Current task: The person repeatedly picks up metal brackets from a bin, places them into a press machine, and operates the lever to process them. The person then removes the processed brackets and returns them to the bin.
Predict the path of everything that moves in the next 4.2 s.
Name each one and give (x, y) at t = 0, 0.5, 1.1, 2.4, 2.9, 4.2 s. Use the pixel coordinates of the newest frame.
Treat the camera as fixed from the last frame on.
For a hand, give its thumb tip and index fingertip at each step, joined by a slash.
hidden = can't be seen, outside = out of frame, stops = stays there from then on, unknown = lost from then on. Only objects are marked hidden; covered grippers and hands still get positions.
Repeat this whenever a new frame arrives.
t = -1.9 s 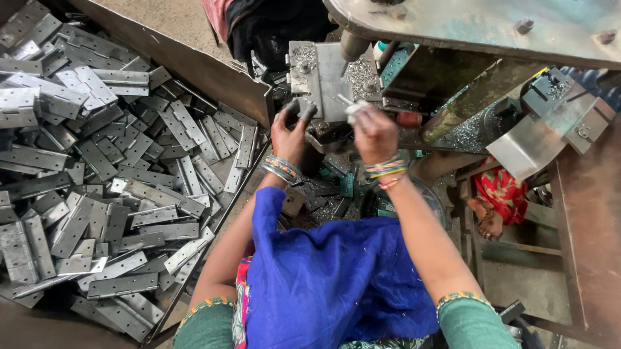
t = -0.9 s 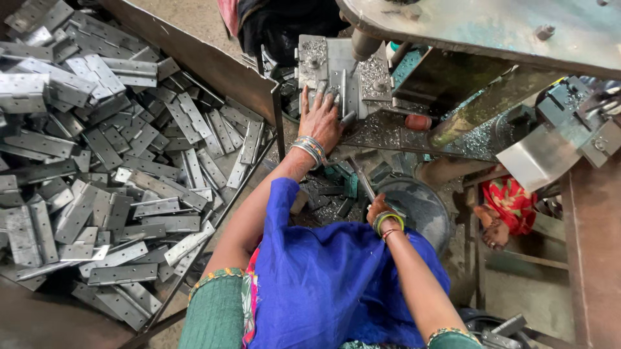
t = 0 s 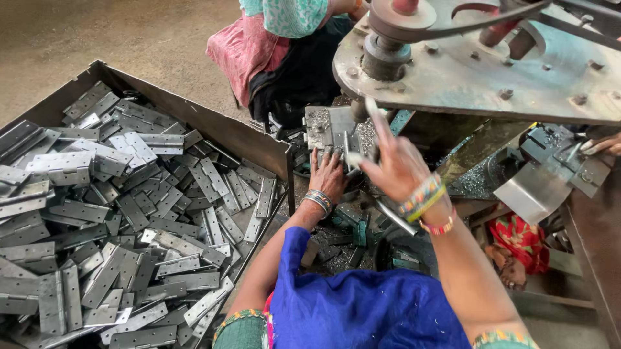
right hand: (364, 165)/(381, 111) (325, 211)/(339, 146) (333, 270)/(332, 240) (389, 238)/(399, 211) (323, 148)/(343, 96) (394, 226)/(401, 215)

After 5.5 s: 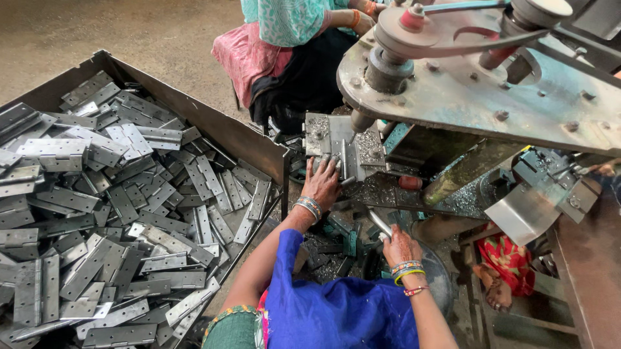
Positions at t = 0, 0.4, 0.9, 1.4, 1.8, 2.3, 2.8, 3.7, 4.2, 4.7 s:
bent steel press lever: (379, 222) (381, 223) (384, 223) (387, 223) (390, 223) (383, 221) (382, 222) (383, 223) (388, 225) (392, 225)
left hand: (339, 188)/(337, 167) (340, 189)/(338, 168) (343, 190)/(341, 167) (343, 192)/(347, 178) (347, 187)/(343, 165) stops
right hand: (385, 239)/(393, 227) (386, 238)/(394, 227) (341, 203)/(355, 170) (314, 178)/(317, 154) (396, 238)/(404, 214) (390, 237)/(398, 226) (389, 237)/(396, 226) (389, 238)/(396, 227) (407, 240)/(426, 226) (443, 249)/(457, 241)

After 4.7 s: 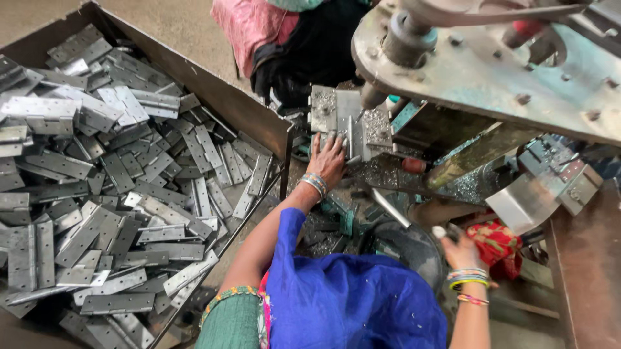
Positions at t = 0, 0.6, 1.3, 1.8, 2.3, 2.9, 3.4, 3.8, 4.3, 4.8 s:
steel hinge bracket with holes: (348, 138) (345, 137) (344, 130) (344, 126) (344, 117) (345, 114) (346, 104) stops
bent steel press lever: (390, 207) (379, 201) (374, 203) (358, 220) (369, 210) (369, 213) (359, 220) (360, 216) (378, 200) (384, 199)
left hand: (346, 167)/(344, 145) (344, 166)/(338, 146) (338, 154)/(336, 141) (336, 159)/(335, 143) (339, 155)/(337, 136) (342, 150)/(337, 132) (343, 142)/(336, 122) (318, 172)/(314, 146) (218, 186)/(203, 174) (217, 167)/(192, 159)
right hand: (440, 233)/(454, 226) (390, 221)/(400, 215) (388, 222)/(396, 214) (362, 236)/(371, 226) (383, 228)/(386, 229) (383, 237)/(386, 232) (366, 240)/(376, 232) (367, 242)/(376, 232) (389, 218)/(397, 211) (395, 218)/(402, 213)

